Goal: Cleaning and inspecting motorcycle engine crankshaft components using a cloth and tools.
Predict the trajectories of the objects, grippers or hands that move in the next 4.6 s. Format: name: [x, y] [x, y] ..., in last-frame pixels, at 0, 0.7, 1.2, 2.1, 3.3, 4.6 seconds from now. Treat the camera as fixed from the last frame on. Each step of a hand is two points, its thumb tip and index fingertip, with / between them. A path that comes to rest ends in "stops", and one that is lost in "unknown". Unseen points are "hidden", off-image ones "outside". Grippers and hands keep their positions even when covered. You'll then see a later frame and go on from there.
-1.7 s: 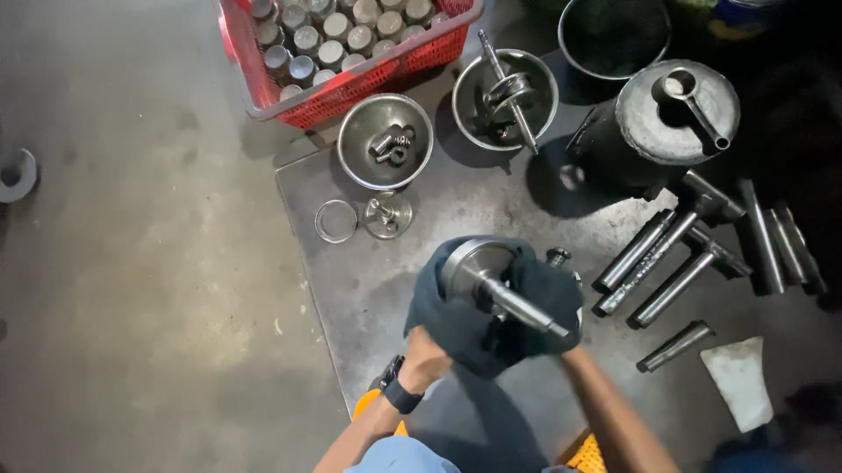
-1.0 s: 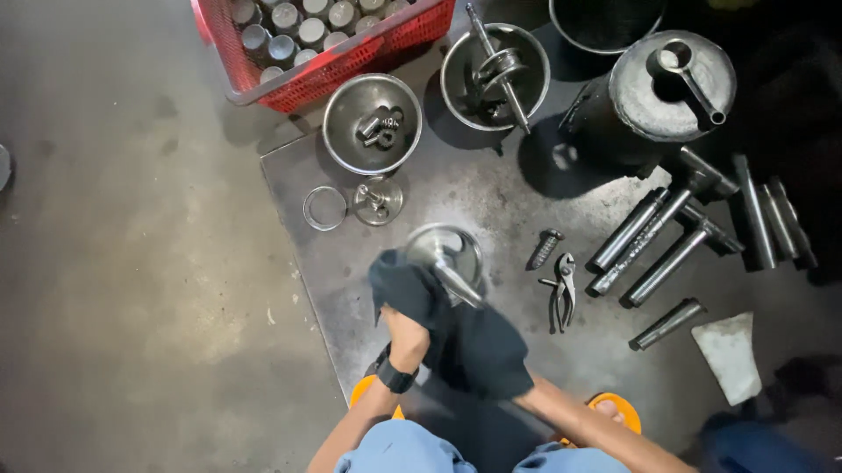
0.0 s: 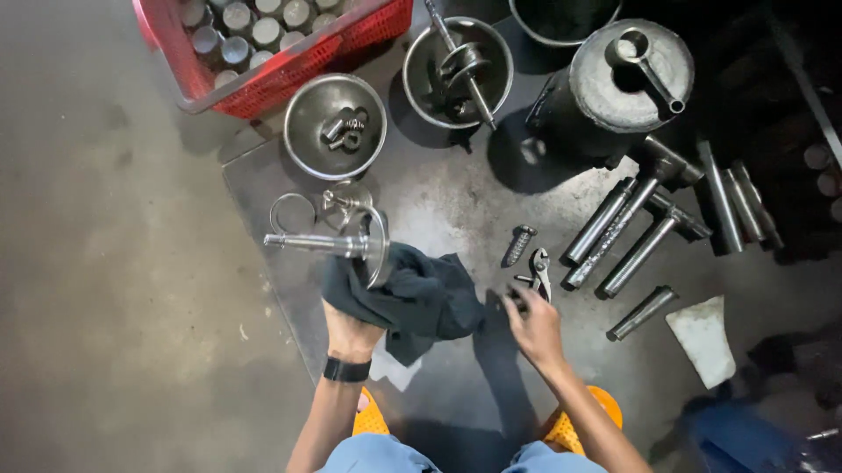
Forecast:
steel crankshaft half with shaft: [360, 247] [401, 280] [439, 290] [448, 295] [472, 334] [413, 285]
dark teal cloth: [410, 300] [455, 286] [399, 311] [404, 310] [426, 323] [387, 320]
left hand: [341, 263]/[361, 253] [365, 283]/[383, 274] [419, 303]/[419, 294] [433, 309]/[427, 282] [442, 328]/[435, 322] [407, 323]/[400, 304]
right hand: [505, 300]/[510, 284] [497, 283]/[489, 261] [477, 274]/[485, 260] [473, 293]/[457, 269] [463, 303]/[458, 285] [455, 283]/[453, 289]

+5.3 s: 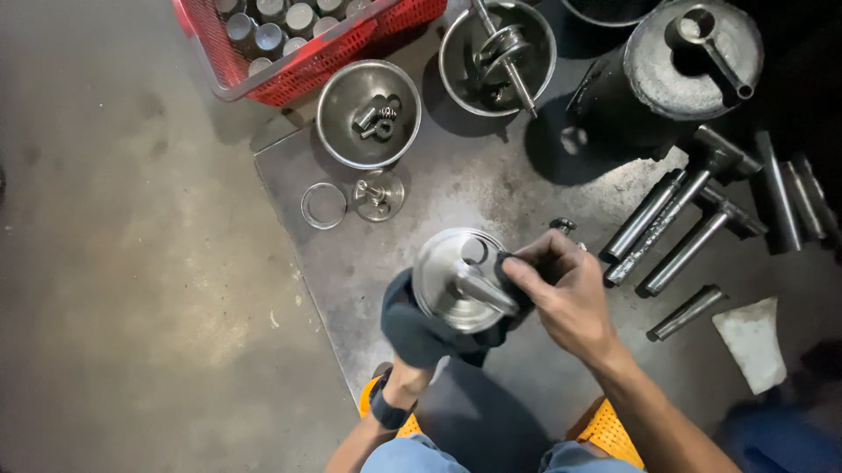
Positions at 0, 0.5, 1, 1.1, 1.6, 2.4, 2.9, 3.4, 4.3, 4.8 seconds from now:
steel crankshaft half with shaft: [464, 280] [498, 299] [510, 320] [492, 298] [452, 283] [461, 291] [469, 293] [473, 293] [508, 326] [512, 329]
dark teal cloth: [421, 331] [450, 311] [463, 299] [452, 304] [424, 316] [429, 314] [429, 313] [428, 309] [455, 309] [463, 315]
left hand: [431, 297]/[430, 268] [478, 310]/[475, 297] [488, 320]/[488, 298] [484, 313]/[480, 286] [437, 297]/[424, 277] [444, 298]/[431, 272] [458, 311]/[433, 270] [462, 309]/[441, 275] [481, 321]/[475, 286] [492, 335]/[488, 299]
right hand: [511, 264]/[517, 264] [518, 270]/[523, 251] [492, 294]/[481, 281] [506, 273]/[506, 258] [531, 302]/[528, 300] [533, 281]/[516, 263] [496, 294]/[495, 270] [496, 298]/[494, 266] [509, 293]/[504, 278] [505, 307]/[501, 290]

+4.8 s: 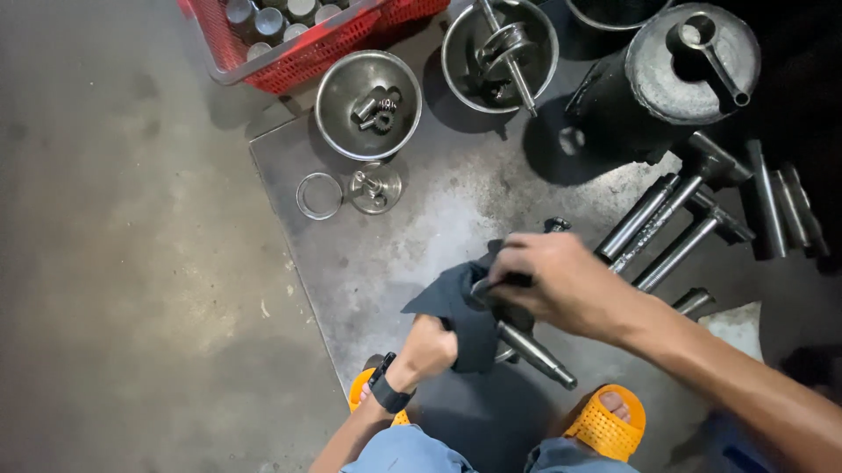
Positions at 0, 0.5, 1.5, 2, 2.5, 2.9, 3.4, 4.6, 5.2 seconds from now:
steel crankshaft half with shaft: [505, 326] [489, 307] [444, 282] [456, 279] [443, 265] [485, 297] [481, 299] [471, 300] [464, 284]
dark teal cloth: [458, 310] [446, 309] [409, 304] [422, 302] [420, 306] [443, 309] [438, 312] [436, 307] [410, 322]
left hand: [486, 331]/[483, 295] [475, 314]/[467, 276] [439, 294]/[431, 263] [444, 292]/[433, 259] [425, 285]/[412, 256] [467, 307]/[460, 274] [463, 321]/[456, 284] [453, 303]/[449, 273] [452, 316]/[411, 273]
right hand: [500, 304]/[498, 286] [514, 288]/[523, 281] [476, 292]/[480, 306] [468, 262]/[479, 255] [479, 268]/[476, 261] [507, 288]/[507, 270] [516, 287]/[513, 275] [473, 268]/[480, 259] [505, 259]/[500, 244]

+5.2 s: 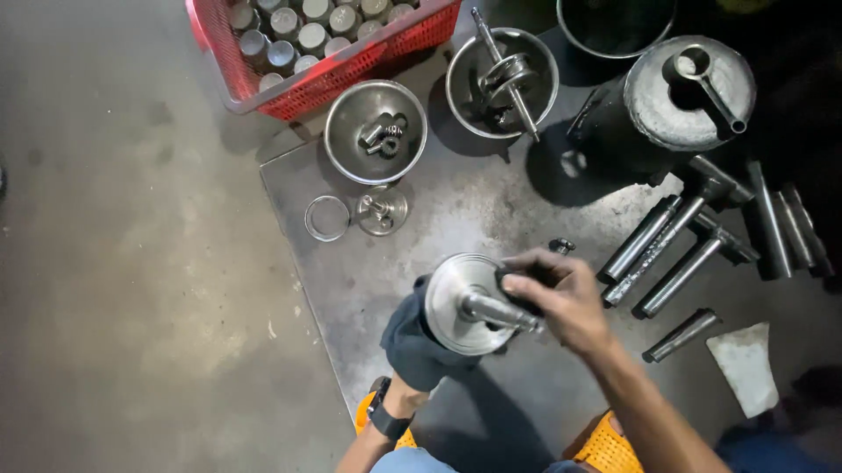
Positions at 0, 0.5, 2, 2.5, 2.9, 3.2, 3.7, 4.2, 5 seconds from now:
steel crankshaft half with shaft: [471, 305] [486, 310] [471, 310] [458, 293] [495, 322] [499, 330] [469, 308] [468, 302] [485, 348]
dark teal cloth: [418, 344] [444, 323] [431, 327] [430, 325] [454, 331] [458, 326] [435, 332] [470, 375] [446, 382]
left hand: [459, 337]/[418, 294] [475, 324]/[459, 285] [466, 315]/[450, 284] [446, 317]/[421, 288] [483, 332]/[477, 295] [492, 338]/[489, 319] [468, 323]/[455, 294] [417, 317]/[444, 312] [435, 334]/[457, 330]
right hand: [511, 281]/[506, 265] [516, 301]/[523, 272] [495, 288]/[499, 290] [495, 294]/[498, 300] [507, 303]/[519, 292] [505, 313]/[510, 303] [505, 299]/[512, 303] [585, 369]/[591, 365] [591, 359]/[593, 362]

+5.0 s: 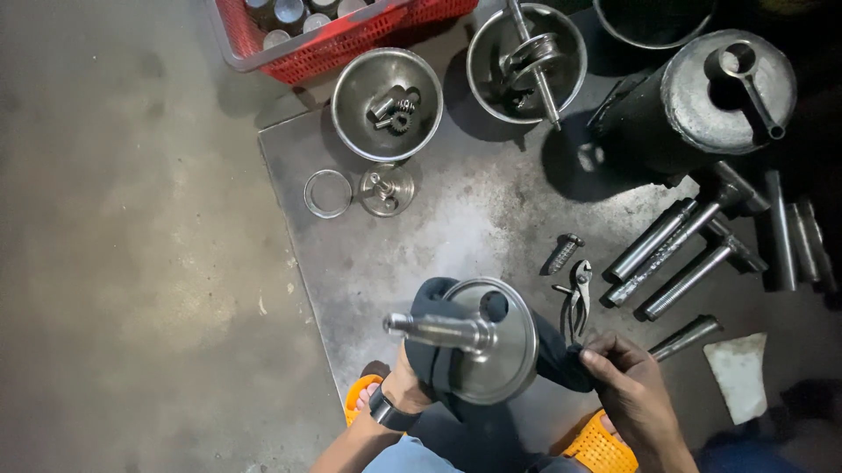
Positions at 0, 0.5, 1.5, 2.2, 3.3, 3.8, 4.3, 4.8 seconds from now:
steel crankshaft half with shaft: [484, 339] [476, 299] [510, 299] [539, 286] [505, 239] [481, 277] [482, 316] [482, 289]
dark teal cloth: [441, 371] [539, 317] [468, 291] [498, 288] [461, 293] [545, 282] [456, 279] [432, 265]
left hand: [434, 322]/[457, 319] [458, 307]/[448, 276] [477, 299]/[487, 282] [533, 334]/[542, 264] [472, 285]/[468, 250] [464, 279]/[451, 238] [462, 294]/[465, 272] [445, 277]/[451, 258]
right hand: [588, 357]/[590, 360] [625, 319]/[602, 296] [515, 329]/[505, 297] [527, 299]/[528, 278] [500, 279]/[498, 267] [582, 272]/[564, 268] [506, 280]/[502, 274] [495, 247]/[481, 243]

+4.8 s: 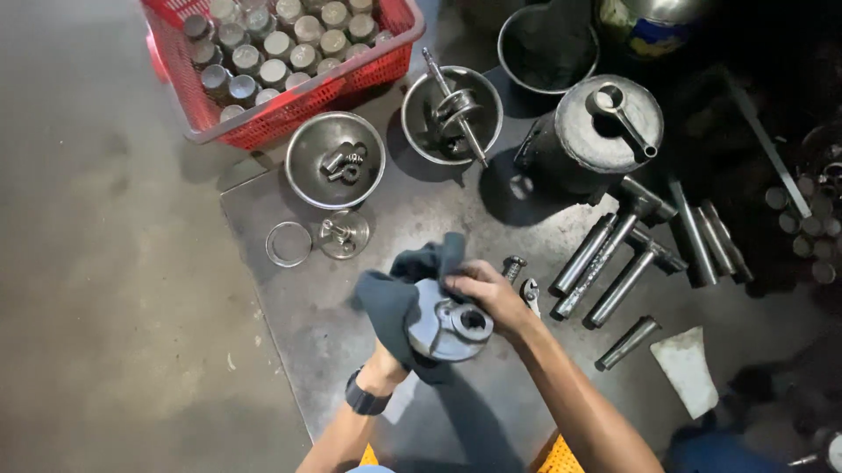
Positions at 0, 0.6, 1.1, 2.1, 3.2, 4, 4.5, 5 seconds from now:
steel crankshaft half with shaft: [449, 322] [414, 310] [428, 316] [490, 335] [467, 182] [399, 216] stops
dark teal cloth: [397, 305] [475, 330] [404, 322] [453, 333] [448, 334] [440, 339] [429, 341] [419, 334]
steel crankshaft half with stepped shaft: [343, 234] [343, 234] [343, 234] [343, 234] [343, 234] [343, 234] [344, 242] [392, 293]
left hand: [411, 315]/[416, 296] [406, 315]/[399, 294] [415, 327]/[410, 302] [473, 357]/[479, 336] [409, 331]/[419, 313] [381, 332]/[400, 313] [360, 351]/[389, 321] [359, 297]/[367, 291]
right hand: [451, 280]/[439, 278] [533, 352]/[520, 346] [458, 343]/[441, 290] [498, 354]/[493, 329] [471, 196]/[486, 204] [406, 211]/[413, 210] [338, 241]/[351, 240] [449, 305]/[442, 277]

